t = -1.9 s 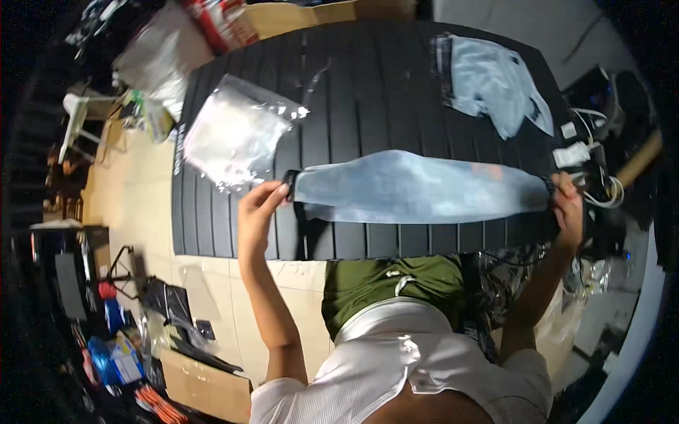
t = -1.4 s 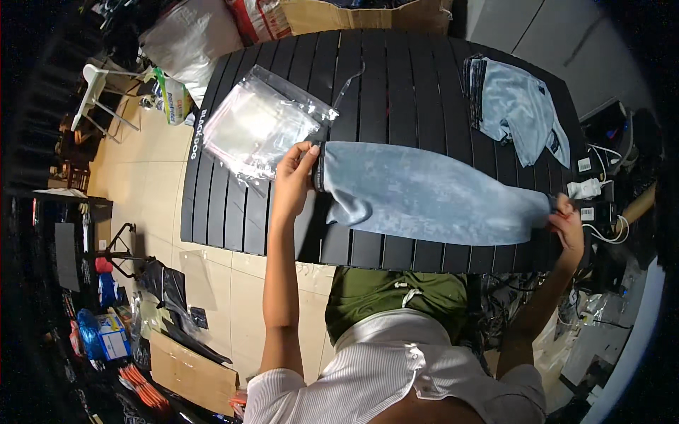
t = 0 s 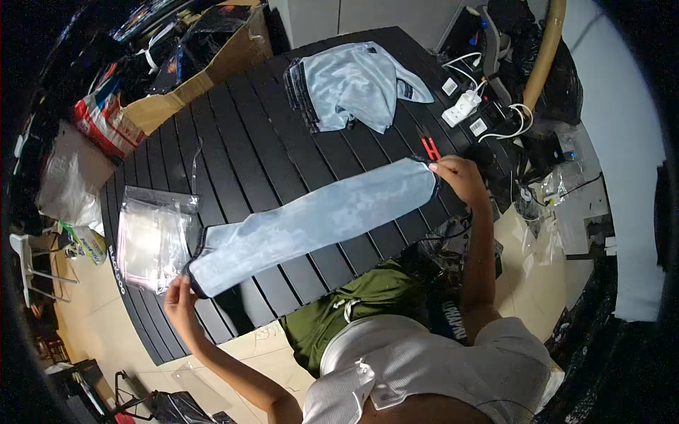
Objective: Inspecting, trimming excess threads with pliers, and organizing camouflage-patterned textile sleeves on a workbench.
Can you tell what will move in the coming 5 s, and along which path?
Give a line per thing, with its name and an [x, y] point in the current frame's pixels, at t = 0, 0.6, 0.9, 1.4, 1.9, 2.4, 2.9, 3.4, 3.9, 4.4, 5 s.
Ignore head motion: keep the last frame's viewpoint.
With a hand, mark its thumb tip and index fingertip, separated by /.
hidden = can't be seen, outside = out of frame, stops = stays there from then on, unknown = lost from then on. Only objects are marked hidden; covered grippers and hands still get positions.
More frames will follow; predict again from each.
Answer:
camouflage fabric sleeve with pale blue lining: [316, 223] [279, 243] [304, 230] [253, 237] [286, 212] [294, 202] [283, 235] [289, 233] [317, 234] [312, 235] [312, 281]
left hand: [187, 278]/[187, 277] [376, 268]/[376, 256] [433, 321]/[435, 310] [168, 226]/[177, 223] [165, 269]/[147, 246] [264, 226]/[263, 240] [204, 247]/[212, 253] [201, 260]/[181, 247] [233, 261]/[205, 249] [191, 295]/[179, 275] [168, 341]/[129, 288]
right hand: [432, 167]/[437, 169] [345, 225]/[328, 226] [272, 165]/[244, 169] [311, 197]/[297, 204] [434, 119]/[420, 112] [379, 169]/[380, 175] [339, 227]/[354, 213] [396, 183]/[396, 195] [405, 162]/[397, 158] [437, 149]/[423, 134] [525, 128]/[523, 111]

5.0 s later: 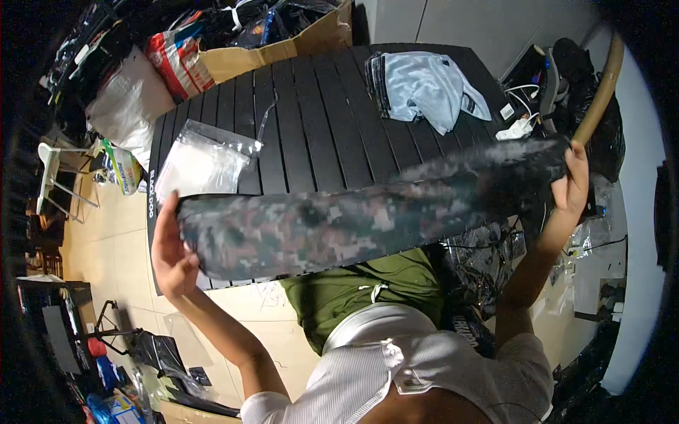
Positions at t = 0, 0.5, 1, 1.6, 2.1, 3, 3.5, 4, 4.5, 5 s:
camouflage fabric sleeve with pale blue lining: [371, 220] [379, 214] [379, 223] [377, 227] [375, 217] [367, 226] [362, 199] [363, 207] [368, 202] [363, 195]
red thread snips: [481, 160] [481, 160] [481, 160] [481, 160] [481, 160] [481, 160] [481, 160] [481, 160] [481, 160] [498, 153]
left hand: [196, 254]/[173, 195] [291, 233]/[257, 222] [282, 269]/[278, 269] [264, 269]/[246, 248] [253, 269]/[254, 264] [259, 192]/[248, 211] [253, 243]/[251, 234] [252, 235]/[260, 246] [255, 232]/[268, 232] [265, 238]/[276, 231]
right hand: [564, 154]/[565, 139] [474, 166]/[475, 155] [484, 185]/[486, 173] [488, 191]/[488, 181] [489, 184]/[491, 173] [452, 154]/[448, 150] [480, 177]/[477, 171] [472, 169]/[473, 163] [482, 163]/[487, 158] [494, 151]/[494, 147]

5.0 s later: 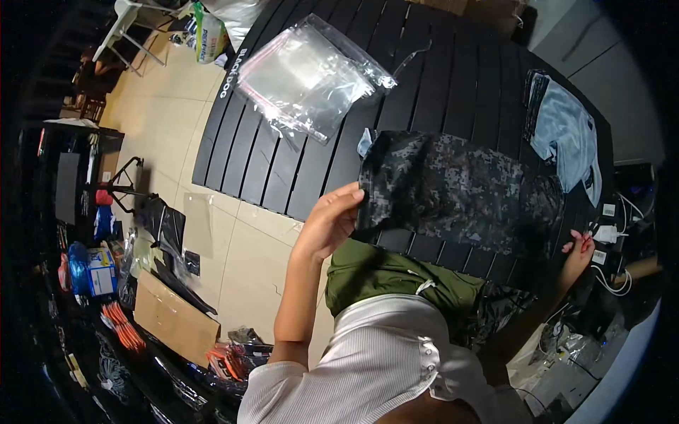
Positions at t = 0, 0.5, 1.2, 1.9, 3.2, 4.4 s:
red thread snips: [585, 242] hidden hidden hidden [567, 276] [568, 258]
left hand: [359, 191]/[373, 188] [380, 210]/[387, 193] [486, 365]/[499, 364] [477, 361]/[490, 358] [323, 367]/[338, 377] [324, 392]/[330, 392]
right hand: [580, 234]/[581, 230] [562, 218]/[555, 220] [545, 204]/[538, 206] [539, 204]/[534, 207] [579, 271]/[566, 267] [574, 231]/[570, 236]

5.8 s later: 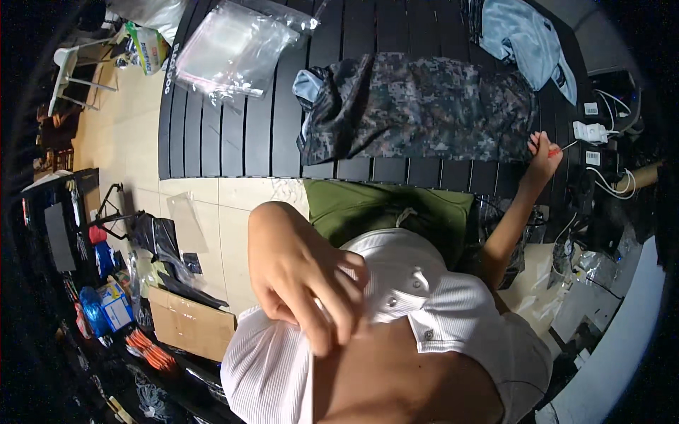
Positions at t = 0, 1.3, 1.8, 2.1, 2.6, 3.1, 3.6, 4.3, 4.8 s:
camouflage fabric sleeve with pale blue lining: [416, 108] [419, 119] [422, 119] [424, 114] [432, 112] [450, 114] stops
red thread snips: [552, 152] hidden hidden hidden [551, 157] [442, 195] [438, 199] [443, 201] [441, 195]
left hand: [301, 321]/[316, 349] [316, 117]/[297, 106] [304, 121]/[299, 115] [327, 151]/[321, 102] [348, 161]/[341, 103] [396, 170]/[392, 100] [401, 176]/[397, 102] [405, 176]/[395, 98] [406, 175]/[390, 95]
right hand: [543, 134]/[545, 141] [518, 145]/[527, 147] [555, 139]/[561, 150] [566, 139]/[567, 150] [571, 144]/[553, 147] [451, 178]/[433, 201] [455, 170]/[424, 219] [464, 171]/[423, 219] unknown

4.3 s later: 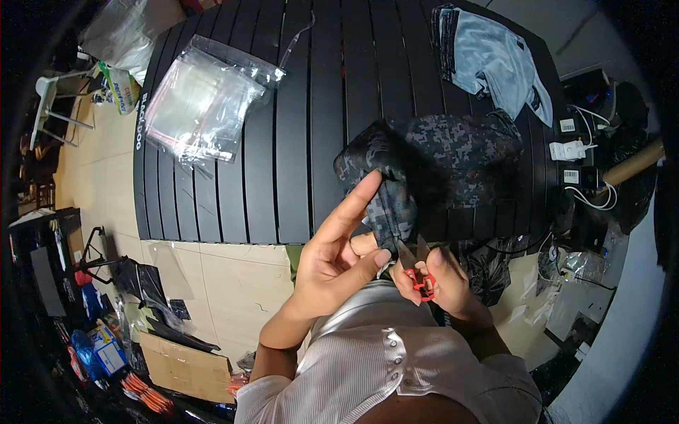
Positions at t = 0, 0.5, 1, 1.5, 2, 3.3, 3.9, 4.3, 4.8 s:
red thread snips: [418, 273] [416, 269] [414, 264] [419, 250] [423, 237] [451, 236] [412, 269] stops
left hand: [379, 256]/[365, 177] [380, 256]/[360, 178] [380, 255]/[368, 179] [377, 248]/[358, 172] [387, 246]/[379, 176] [377, 233]/[364, 171] [379, 246]/[371, 174] [379, 246]/[371, 177] [380, 249]/[376, 178]

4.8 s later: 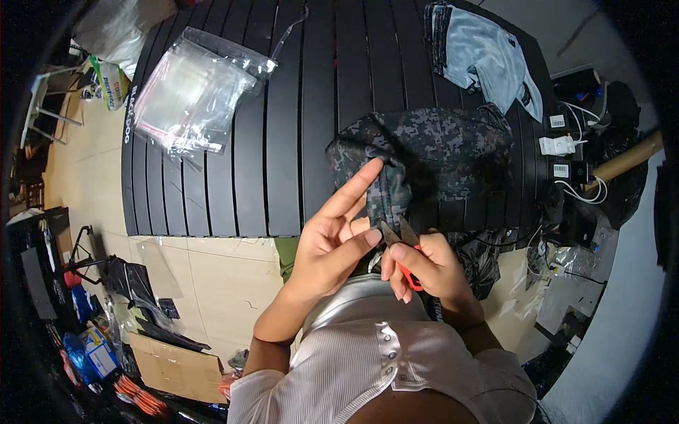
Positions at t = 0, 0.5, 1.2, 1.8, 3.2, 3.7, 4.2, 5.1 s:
camouflage fabric sleeve with pale blue lining: [419, 157] [421, 159] [422, 161] [419, 165] [527, 186] [466, 174] [449, 154] [453, 160]
red thread snips: [406, 258] [404, 258] [436, 247] [510, 182] hidden hidden [410, 215] [418, 226]
left hand: [375, 238]/[369, 167] [377, 247]/[382, 169] [361, 212]/[342, 164] [287, 146]/[270, 111] [414, 146]/[416, 124] [362, 163]/[367, 161] [358, 204]/[360, 182] [372, 220]/[379, 205]
right hand: [392, 246]/[388, 278] [390, 255]/[382, 273] [408, 262]/[424, 243] [496, 181]/[507, 188] [584, 198]/[589, 213] [524, 104]/[527, 105] [390, 226]/[404, 206] [385, 235]/[412, 215]

